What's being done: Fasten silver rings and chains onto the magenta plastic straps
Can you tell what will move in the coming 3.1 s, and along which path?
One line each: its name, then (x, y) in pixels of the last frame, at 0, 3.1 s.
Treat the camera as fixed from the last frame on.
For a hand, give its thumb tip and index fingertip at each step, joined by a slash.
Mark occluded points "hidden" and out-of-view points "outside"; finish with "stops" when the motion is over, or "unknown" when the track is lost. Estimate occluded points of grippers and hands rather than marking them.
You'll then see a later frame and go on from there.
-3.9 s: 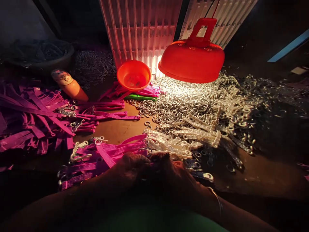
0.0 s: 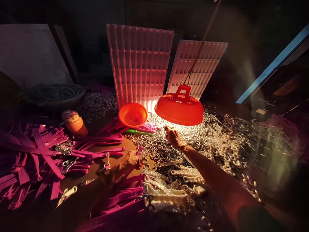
magenta plastic strap: (137, 157) (138, 166)
left hand: (146, 156)/(143, 157) (148, 158)/(146, 165)
right hand: (163, 134)/(163, 134) (149, 155)/(151, 158)

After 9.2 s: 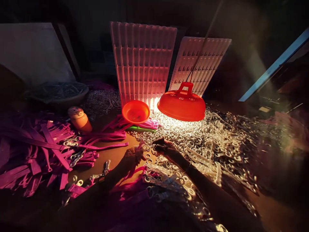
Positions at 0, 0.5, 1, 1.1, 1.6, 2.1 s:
magenta plastic strap: (139, 155) (139, 156) (138, 160) (138, 161) (135, 163) (134, 162)
small silver ring: (154, 144) (151, 150) (147, 155) (146, 156) (144, 151) hidden
left hand: (145, 150)/(144, 153) (147, 155)/(146, 158) (146, 155)/(146, 157) (148, 155)/(146, 157) (142, 156)/(140, 158) (140, 145)/(137, 150)

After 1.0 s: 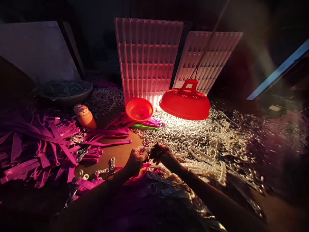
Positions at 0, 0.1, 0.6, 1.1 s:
left hand: (150, 152)/(149, 154) (151, 152)/(149, 154) (146, 153)/(144, 155) (143, 143)/(141, 147)
right hand: (154, 155)/(153, 153) (155, 155)/(152, 153) (151, 152)/(152, 150) (159, 125)/(159, 128)

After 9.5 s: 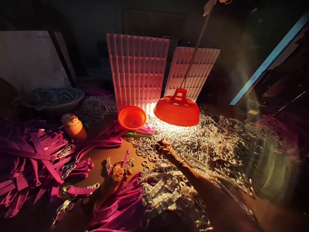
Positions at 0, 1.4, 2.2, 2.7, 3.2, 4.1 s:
small silver ring: hidden (141, 154) (138, 158) (135, 150) hidden hidden
right hand: (156, 145)/(158, 148) (144, 156)/(142, 156) (144, 163)/(140, 161) (137, 150)/(139, 152) (142, 145)/(145, 146) (139, 152)/(140, 152)

